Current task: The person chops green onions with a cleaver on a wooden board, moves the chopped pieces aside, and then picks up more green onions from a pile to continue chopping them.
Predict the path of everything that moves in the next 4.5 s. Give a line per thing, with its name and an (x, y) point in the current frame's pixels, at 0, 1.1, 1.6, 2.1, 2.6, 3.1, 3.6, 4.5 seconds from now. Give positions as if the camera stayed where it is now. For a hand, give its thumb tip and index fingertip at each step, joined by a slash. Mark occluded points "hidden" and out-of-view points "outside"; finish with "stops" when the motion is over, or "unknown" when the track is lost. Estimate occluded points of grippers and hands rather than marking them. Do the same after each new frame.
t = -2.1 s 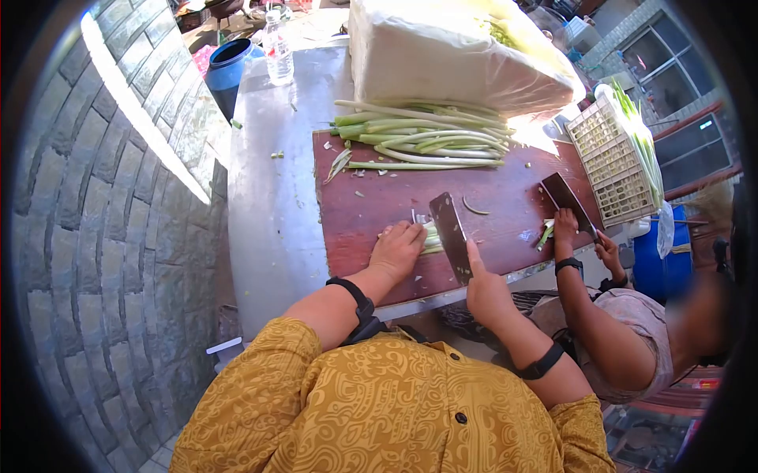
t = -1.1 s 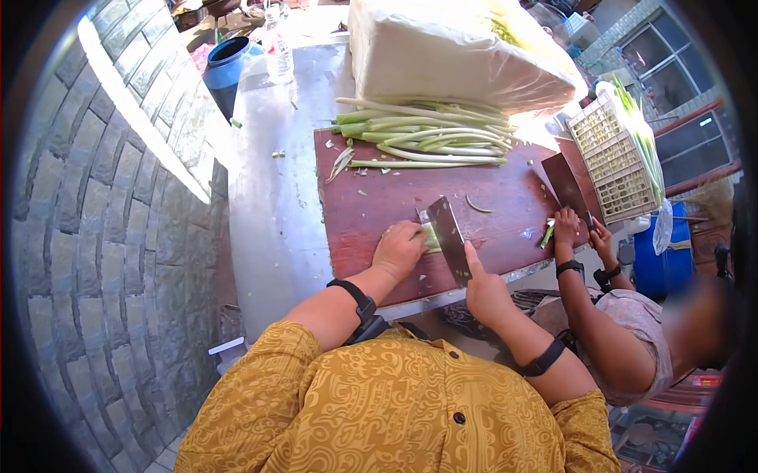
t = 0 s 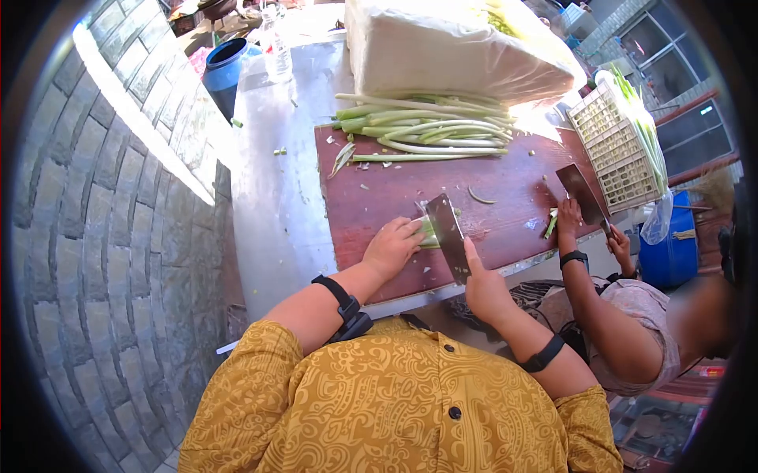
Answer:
steel cleaver with dark handle: (448, 235) (439, 233) (445, 202) (423, 213) (452, 199) (434, 237) (421, 217) (411, 201)
short bundle of green onion stalks: (425, 233) (421, 230) (422, 233) (417, 229) (419, 233) (414, 235) stops
right hand: (473, 281)/(472, 238) (464, 282)/(460, 238) (460, 246)/(469, 205) (445, 260)/(442, 216) (463, 241)/(474, 202) (458, 283)/(457, 242) (443, 267)/(440, 222) (433, 247)/(433, 205)

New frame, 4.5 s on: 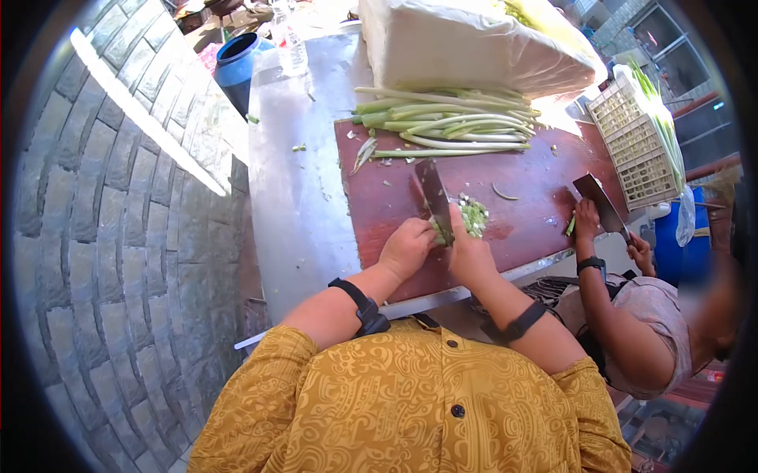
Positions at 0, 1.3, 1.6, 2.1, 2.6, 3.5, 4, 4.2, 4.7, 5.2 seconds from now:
steel cleaver with dark handle: (436, 199) (458, 205) (447, 234) (430, 201) (447, 226) (441, 200) (435, 234) (426, 222) (443, 212) (428, 232)
short bundle of green onion stalks: (435, 231) (435, 236) (429, 235) (428, 233) (426, 237) (425, 239) (422, 239) stops
left hand: (434, 244)/(436, 233) (433, 247)/(434, 230) (425, 250)/(427, 232) (424, 246)/(428, 232) (424, 250)/(424, 236) (425, 249)/(424, 236) (421, 249)/(420, 241) stops
right hand: (459, 246)/(458, 203) (476, 250)/(484, 207) (473, 280)/(471, 235) (453, 251)/(455, 207) (472, 274)/(472, 228) (464, 246)/(467, 203) (465, 283)/(457, 238) (451, 270)/(445, 225) (461, 260)/(467, 217) (456, 284)/(450, 236)

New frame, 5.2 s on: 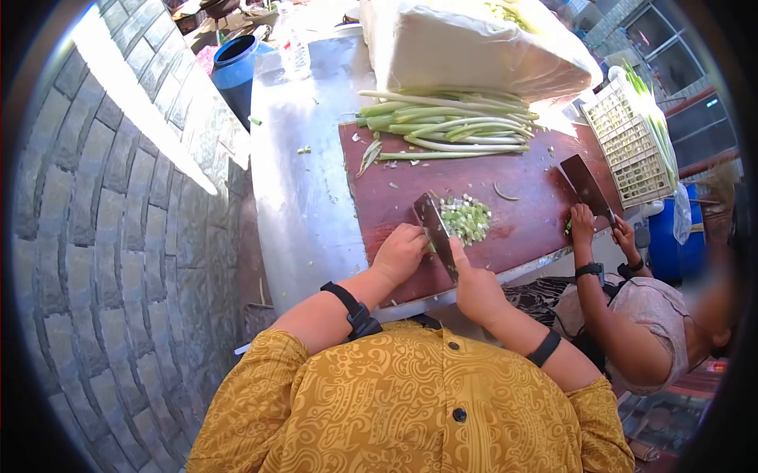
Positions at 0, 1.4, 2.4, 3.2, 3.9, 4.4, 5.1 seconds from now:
steel cleaver with dark handle: (436, 232) (422, 211) (427, 234) (514, 225) (494, 219) (470, 215) (549, 132)
pile of chopped green onion: (465, 220) (465, 220) (465, 220) (465, 220) (482, 215) (468, 205) (540, 124)
left hand: (425, 249)/(428, 238) (421, 252)/(423, 248) (419, 250)/(419, 245) (442, 237)/(443, 216) (484, 232)/(469, 190) (475, 218)/(468, 198) (545, 129)/(534, 108)
right hand: (464, 282)/(458, 235) (444, 257)/(446, 214) (455, 281)/(450, 236) (519, 265)/(532, 232) (505, 257)/(511, 223) (475, 257)/(482, 222) (552, 177)/(549, 136)

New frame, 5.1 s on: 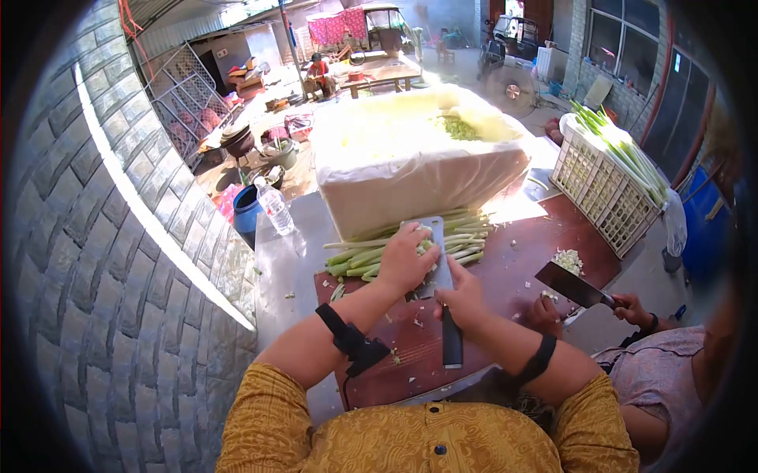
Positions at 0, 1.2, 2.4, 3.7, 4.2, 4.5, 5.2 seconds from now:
steel cleaver with dark handle: (431, 254) (449, 347) (415, 317) (396, 357) (388, 338) (398, 239) (404, 141)
left hand: (437, 250)/(428, 233) (378, 335)/(375, 319) (407, 367)/(409, 345) unknown
right hand: (436, 295)/(439, 255) (464, 377)/(466, 346) (440, 341)/(435, 310) (415, 387)/(417, 355) (406, 369)/(404, 340) (412, 284)/(411, 254) (425, 172)/(418, 162)

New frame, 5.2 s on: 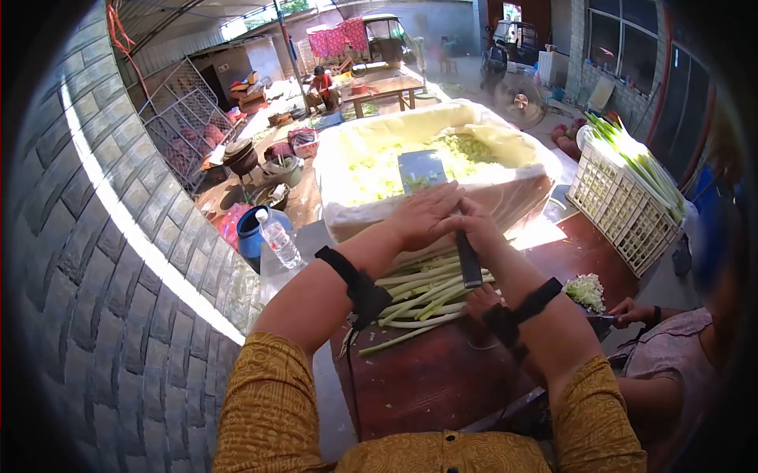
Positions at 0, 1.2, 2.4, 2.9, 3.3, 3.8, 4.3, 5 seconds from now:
steel cleaver with dark handle: (424, 177) (450, 366) (502, 411) (509, 414) (501, 407) (491, 413) (496, 400) (495, 403)
bunch of long green onions: hidden hidden (443, 295) (453, 295) (437, 281) (422, 278) (406, 264) (387, 382)
left hand: (461, 221)/(457, 189) (413, 365)/(415, 358) (459, 328)/(450, 304) (462, 310)/(452, 298) (437, 291)/(434, 284) (422, 288)/(418, 282) (411, 286)/(412, 280) (388, 383)/(392, 374)
right hand: (449, 214)/(440, 200) (476, 404)/(471, 374) (514, 448)/(517, 422) (518, 450)/(523, 425) (513, 443)/(515, 419) (505, 448)/(506, 424) (514, 433)/(512, 408) (507, 440)/(512, 414)

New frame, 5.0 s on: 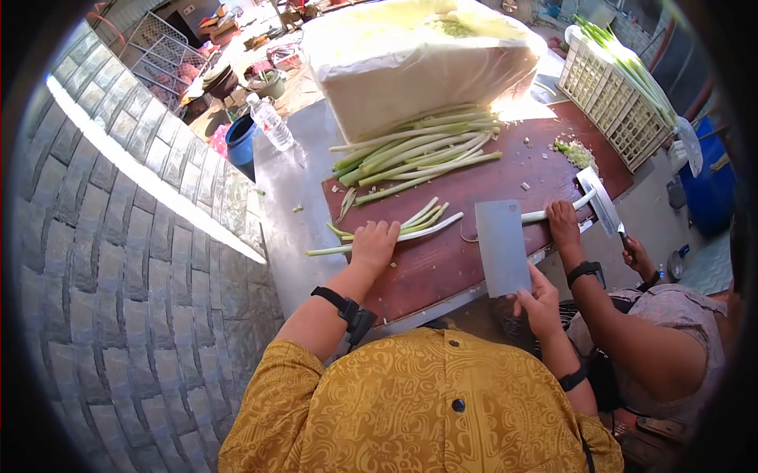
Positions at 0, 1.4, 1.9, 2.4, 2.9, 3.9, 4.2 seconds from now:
steel cleaver with dark handle: (502, 247) (410, 245) (428, 239) (513, 268) (509, 252) (482, 255) (478, 242)
bunch of long green onions: (388, 234) (392, 248) (364, 238) (436, 216) (434, 226) (416, 241) (411, 248)
left hand: (390, 236)/(393, 226) (399, 258)/(395, 244) (385, 236)/(379, 225) (460, 204)/(452, 193) (458, 238)/(457, 209) (443, 254)/(442, 228) (436, 266)/(438, 237)
right hand: (519, 290)/(521, 261) (442, 280)/(427, 243) (451, 276)/(450, 240) (524, 315)/(535, 278) (522, 292)/(531, 256) (501, 293)/(503, 255) (498, 280)/(499, 243)

